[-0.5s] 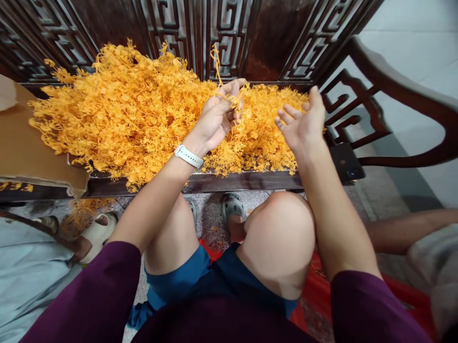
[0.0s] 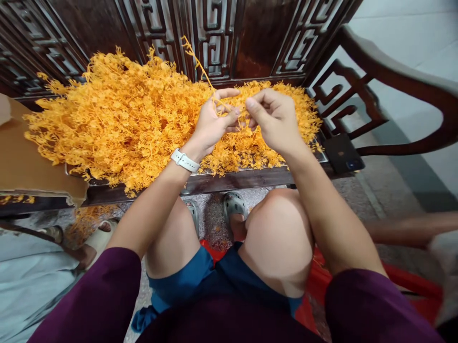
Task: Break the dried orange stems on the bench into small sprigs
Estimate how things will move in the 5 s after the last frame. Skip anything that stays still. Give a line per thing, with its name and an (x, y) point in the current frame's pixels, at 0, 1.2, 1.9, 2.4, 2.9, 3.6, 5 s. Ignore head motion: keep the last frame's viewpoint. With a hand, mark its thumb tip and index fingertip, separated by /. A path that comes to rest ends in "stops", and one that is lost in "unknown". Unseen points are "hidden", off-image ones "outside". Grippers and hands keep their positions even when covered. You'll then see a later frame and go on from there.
branched dried orange stem: (213, 91) (207, 96) (214, 103) (219, 105) (228, 113) (226, 110) (240, 128)
left hand: (245, 106)/(236, 87) (220, 91)/(222, 94) (223, 89)/(220, 85) (224, 92)/(218, 88) (232, 101)/(227, 91) (232, 108)/(227, 91) (247, 109)/(240, 109)
right hand: (243, 102)/(252, 109) (265, 72)/(271, 99) (277, 81)/(277, 97) (285, 73)/(274, 87) (234, 109)/(239, 117) (228, 119)/(241, 125) (321, 110)/(294, 126)

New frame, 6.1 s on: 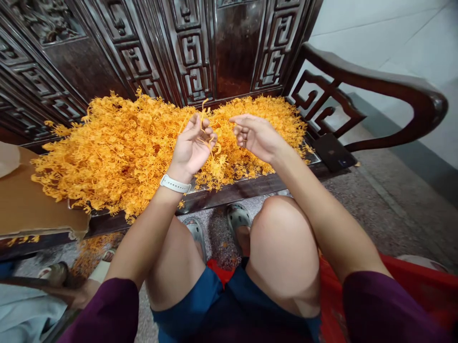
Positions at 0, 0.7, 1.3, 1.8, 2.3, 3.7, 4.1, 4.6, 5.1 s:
branched dried orange stem: (205, 127) (219, 127) (225, 127) (221, 118) (209, 115) (221, 134) (226, 136) (226, 126) (208, 106)
left hand: (202, 120)/(198, 118) (222, 126)/(208, 118) (223, 136)/(220, 132) (217, 132)/(216, 132) (210, 129)/(210, 129) (223, 130)/(223, 132) (226, 137)/(225, 143) (227, 136)/(222, 143) (212, 129)/(211, 126)
right hand: (234, 122)/(233, 121) (220, 126)/(228, 126) (224, 124)/(232, 127) (222, 128)/(230, 128) (220, 132)/(221, 130) (223, 127)/(228, 127) (226, 126)/(232, 131) (228, 128)/(232, 135) (238, 120)/(239, 126)

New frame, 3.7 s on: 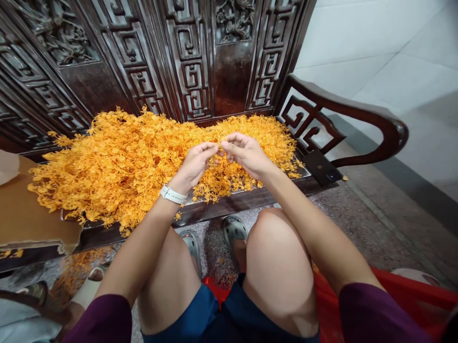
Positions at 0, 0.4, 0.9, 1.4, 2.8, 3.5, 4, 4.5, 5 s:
branched dried orange stem: (219, 150) (223, 151) (224, 143) (208, 125) (199, 128) (213, 132) (208, 130) (195, 131) (197, 130)
left hand: (221, 146)/(221, 148) (223, 152)/(222, 157) (224, 151)/(220, 157) (211, 144)/(210, 142) (208, 139)/(202, 138) (214, 155)/(213, 150) (207, 154)/(203, 149) (204, 142)/(196, 136) (208, 142)/(200, 139)
right hand: (221, 144)/(225, 143) (223, 142)/(228, 147) (225, 145)/(228, 151) (234, 139)/(235, 143) (222, 142)/(230, 143) (221, 145)/(228, 142) (228, 145)/(232, 136) (222, 154)/(219, 150) (248, 125)/(246, 131)

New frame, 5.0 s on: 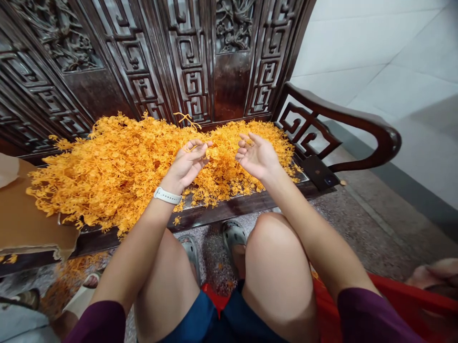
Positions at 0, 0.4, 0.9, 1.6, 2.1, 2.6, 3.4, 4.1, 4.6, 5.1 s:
branched dried orange stem: (197, 135) (194, 133) (196, 138) (208, 139) (215, 138) (218, 142) (179, 137) (199, 132) (195, 129) (185, 124)
left hand: (207, 148)/(199, 144) (204, 150)/(196, 144) (207, 154)/(197, 145) (216, 159)/(207, 147) (218, 162)/(215, 152) (214, 154)/(213, 149) (183, 136)/(181, 133) (215, 142)/(209, 145) (198, 138)/(202, 141) (195, 133)/(194, 131)
right hand: (247, 131)/(244, 137) (219, 187)/(222, 186) (223, 142)/(221, 150) (218, 149)/(225, 156) (221, 149)/(227, 153) (220, 154)/(222, 159) (223, 198)/(214, 196) (210, 156)/(217, 158) (211, 173)/(215, 164) (246, 131)/(227, 145)

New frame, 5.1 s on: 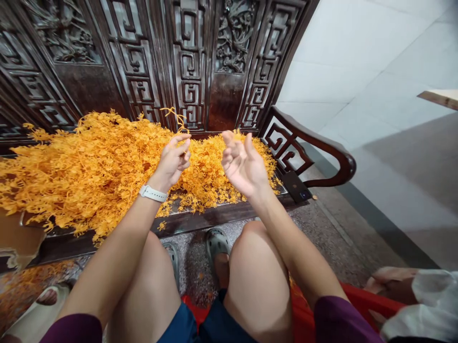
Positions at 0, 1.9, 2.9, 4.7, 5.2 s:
branched dried orange stem: (182, 129) (176, 168) (185, 211) (231, 176) (231, 179)
left hand: (190, 139)/(190, 136) (177, 146)/(183, 146) (188, 193)/(206, 197) unknown
right hand: (239, 143)/(221, 153) (202, 151)/(202, 158) (191, 162)/(194, 166) (209, 157)/(213, 159) (208, 156)/(212, 160)

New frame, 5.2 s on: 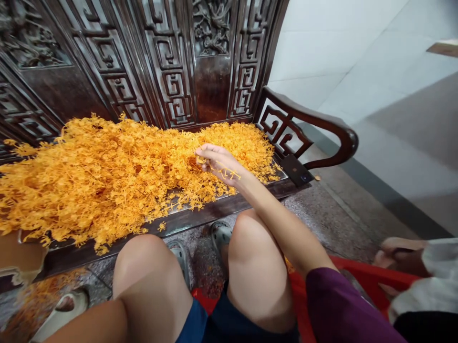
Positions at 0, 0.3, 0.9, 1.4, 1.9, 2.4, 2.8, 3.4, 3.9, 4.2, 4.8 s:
branched dried orange stem: (223, 172) (224, 172) (235, 166) (251, 190) (272, 191) (266, 201) (238, 187) (233, 182) (229, 178) (227, 175) hidden
dried orange stem with bushy tip: hidden hidden hidden hidden (255, 126) (246, 141) (198, 139) (196, 141) (184, 131) (194, 135) (202, 142)
right hand: (195, 151)/(201, 154) (197, 148)/(201, 150) (220, 145)/(226, 146) (236, 149)/(242, 146) (255, 148)/(261, 145) (242, 148)/(247, 158) (206, 146)/(212, 149) (206, 134)/(214, 146) (217, 133)/(207, 148) (217, 134)/(216, 143) (202, 160)/(210, 159)

